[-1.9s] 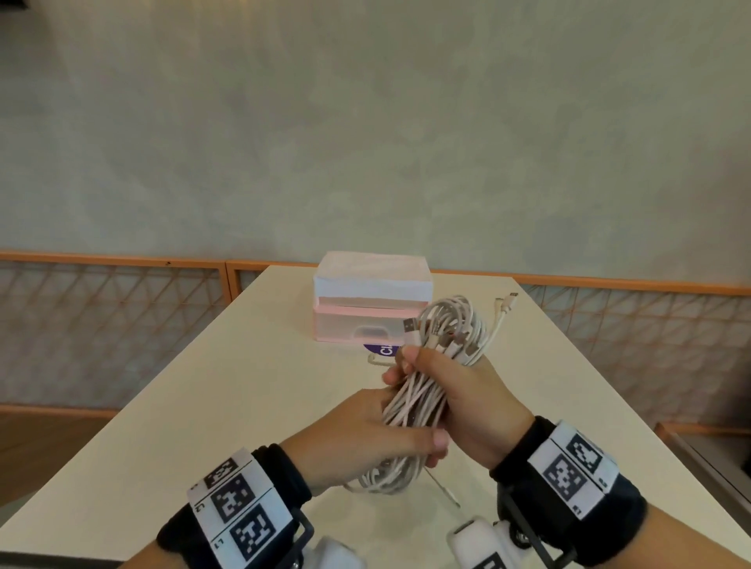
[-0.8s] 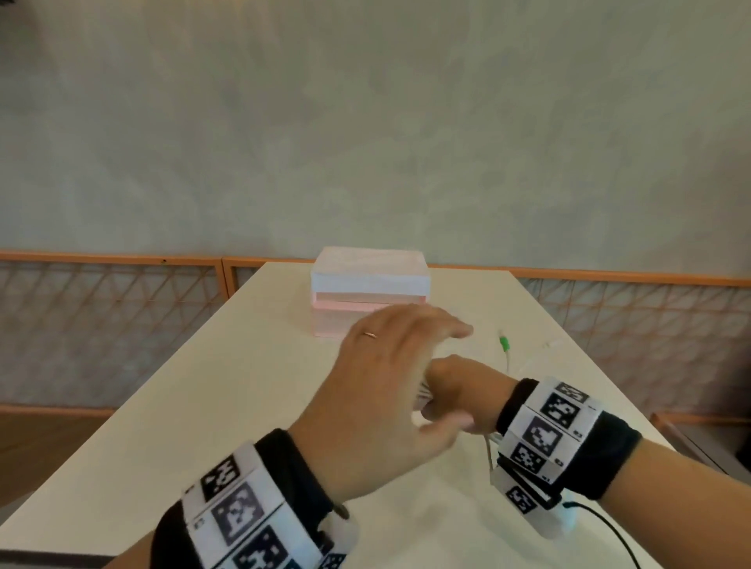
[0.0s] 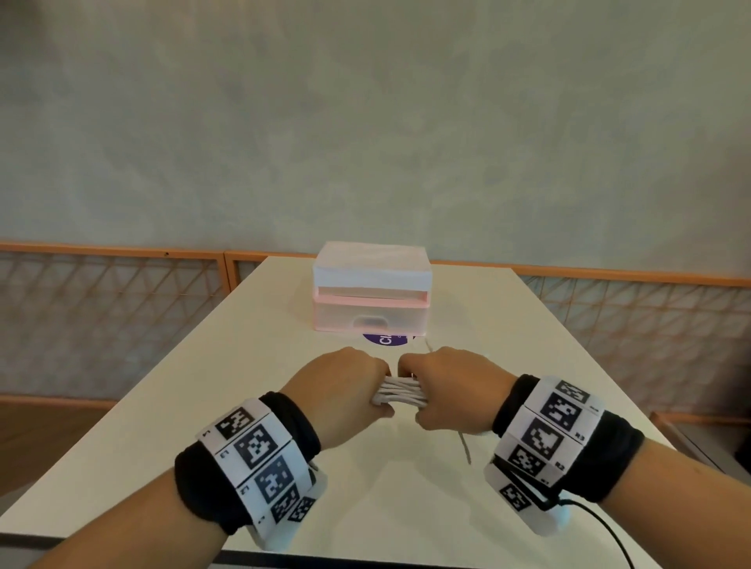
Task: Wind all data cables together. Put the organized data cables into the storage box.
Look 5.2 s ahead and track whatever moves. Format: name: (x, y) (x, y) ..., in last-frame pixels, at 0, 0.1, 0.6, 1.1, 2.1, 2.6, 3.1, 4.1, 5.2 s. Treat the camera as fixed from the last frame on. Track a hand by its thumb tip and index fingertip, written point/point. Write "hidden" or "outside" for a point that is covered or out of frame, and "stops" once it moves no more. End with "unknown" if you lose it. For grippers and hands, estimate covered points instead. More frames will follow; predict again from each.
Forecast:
bundle of white data cables: (400, 391) (398, 387) (388, 404) (375, 395) (356, 396) (356, 371) (384, 382) (438, 365) (395, 347)
left hand: (398, 399)/(384, 386) (391, 396)/(375, 389) (411, 433)/(379, 416) (379, 405)/(352, 399) (353, 405)/(324, 402) (358, 383)/(328, 387) (407, 393)/(397, 399) (417, 392)/(404, 369) (397, 332)/(401, 312)
right hand: (417, 404)/(408, 388) (420, 390)/(416, 384) (405, 394)/(410, 394) (417, 435)/(424, 391) (461, 349)/(458, 367) (451, 376)/(440, 370) (385, 370)/(414, 377) (411, 359)/(400, 372) (379, 382)/(377, 357)

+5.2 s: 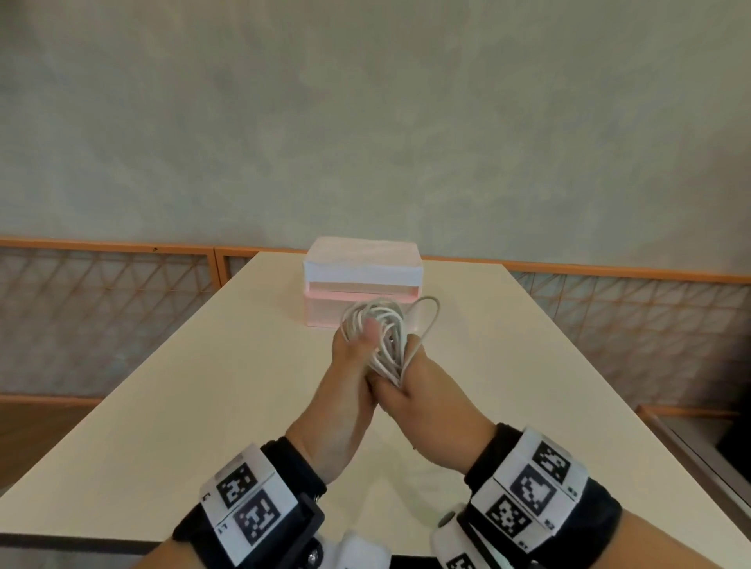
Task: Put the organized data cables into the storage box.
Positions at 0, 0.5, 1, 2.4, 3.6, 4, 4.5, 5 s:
bundle of white data cables: (384, 340) (373, 353) (377, 357) (363, 381) (367, 370) (366, 366) (377, 377) (379, 376)
left hand: (385, 325)/(390, 306) (382, 327)/(395, 326) (370, 341)/(403, 349) (360, 416)/(343, 429) (376, 399)/(365, 413) (376, 391)/(365, 409) (386, 412)/(371, 427) (388, 406)/(375, 421)
right hand: (368, 376)/(367, 351) (376, 385)/(382, 355) (362, 386)/(373, 364) (411, 374)/(419, 303) (421, 342)/(441, 332) (403, 391)/(414, 381) (417, 333)/(419, 334) (434, 327)/(418, 308)

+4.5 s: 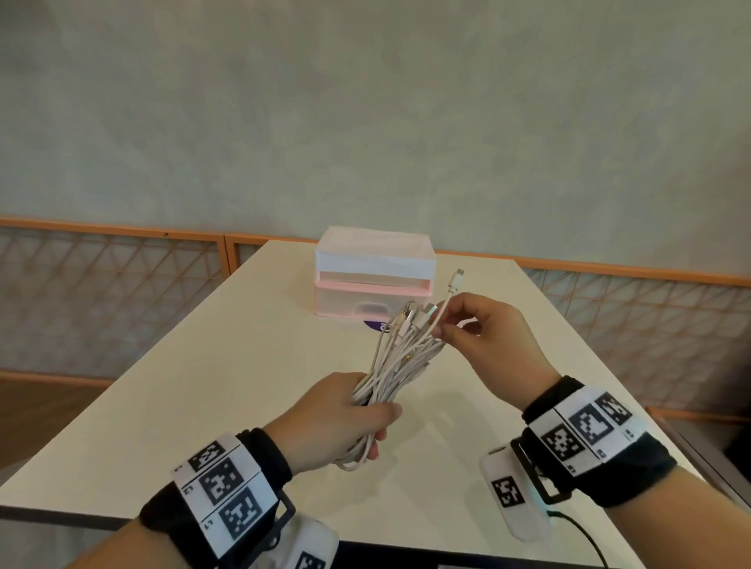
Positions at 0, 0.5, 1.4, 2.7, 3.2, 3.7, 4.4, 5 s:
bundle of white data cables: (391, 370) (392, 368) (417, 368) (429, 362) (446, 303) (421, 283) (417, 294) (416, 292)
left hand: (399, 405)/(383, 419) (400, 398)/(387, 414) (418, 411)/(400, 420) (428, 406)/(426, 414) (400, 313)/(400, 325) (382, 310)/(380, 304) (381, 319)/(384, 312) (375, 288)/(380, 306)
right hand: (432, 326)/(435, 327) (451, 321)/(435, 301) (459, 321)/(446, 276) (401, 336)/(407, 331) (422, 287)/(425, 290) (429, 288)/(424, 279) (424, 301)/(421, 298) (423, 299)/(421, 296)

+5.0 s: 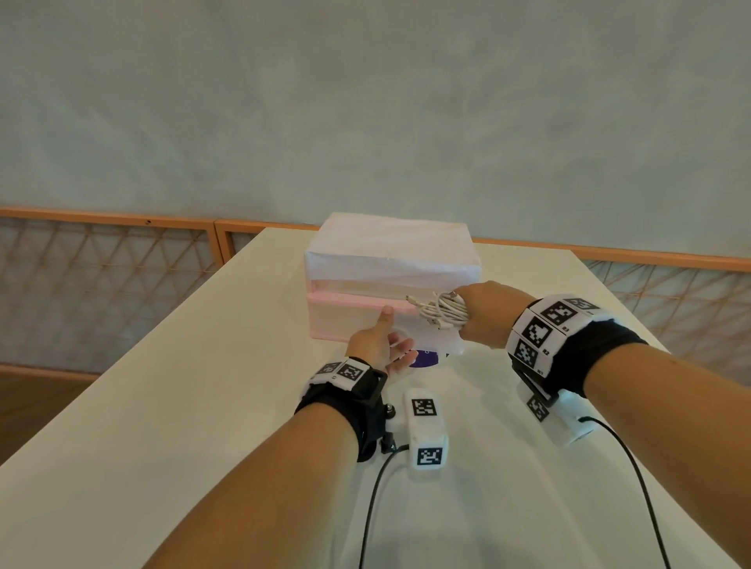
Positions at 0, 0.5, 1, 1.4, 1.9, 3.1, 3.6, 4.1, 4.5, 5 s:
bundle of white data cables: (451, 311) (446, 311) (445, 328) (424, 320) (374, 336) (388, 351) (400, 351) (388, 341) (390, 324) (391, 318)
clear plastic drawer: (385, 327) (387, 337) (383, 369) (380, 388) (378, 384) (378, 384) (382, 381) (384, 370) (387, 344) (390, 342)
left hand: (392, 304)/(399, 330) (395, 319)/(403, 340) (391, 357)/(392, 381) (374, 375)/(381, 417) (385, 366)/(377, 269) (370, 352)/(366, 337) (383, 362)/(377, 335) (361, 378)/(367, 333) (354, 332)/(359, 324) (345, 326)/(299, 270)
right hand: (462, 323)/(457, 317) (461, 322)/(457, 319) (468, 345)/(466, 340) (448, 332)/(444, 331) (377, 370)/(380, 348) (390, 370)/(384, 325) (408, 395)/(410, 385) (429, 362)/(415, 368) (431, 335)/(420, 328) (444, 341)/(486, 290)

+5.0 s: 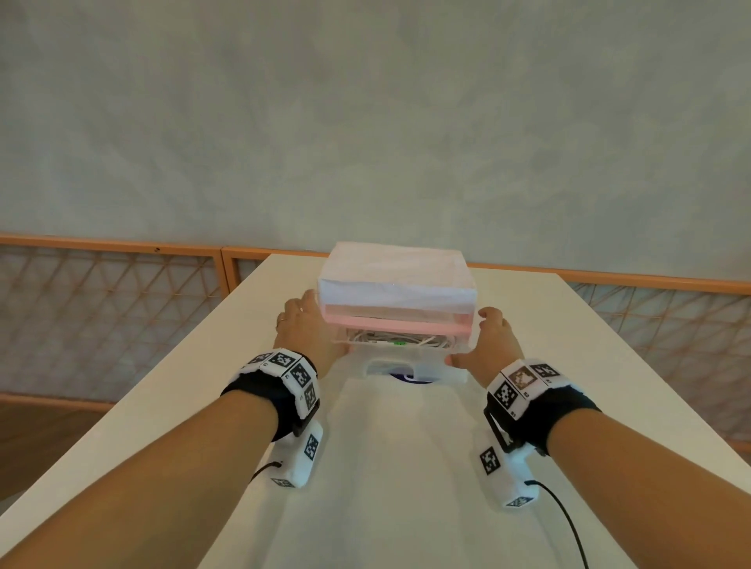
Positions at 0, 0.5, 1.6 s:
left hand: (355, 346)/(311, 295) (342, 350)/(332, 321) (333, 355)/(305, 330)
right hand: (445, 359)/(482, 311) (445, 355)/(466, 318) (457, 353)/(485, 324)

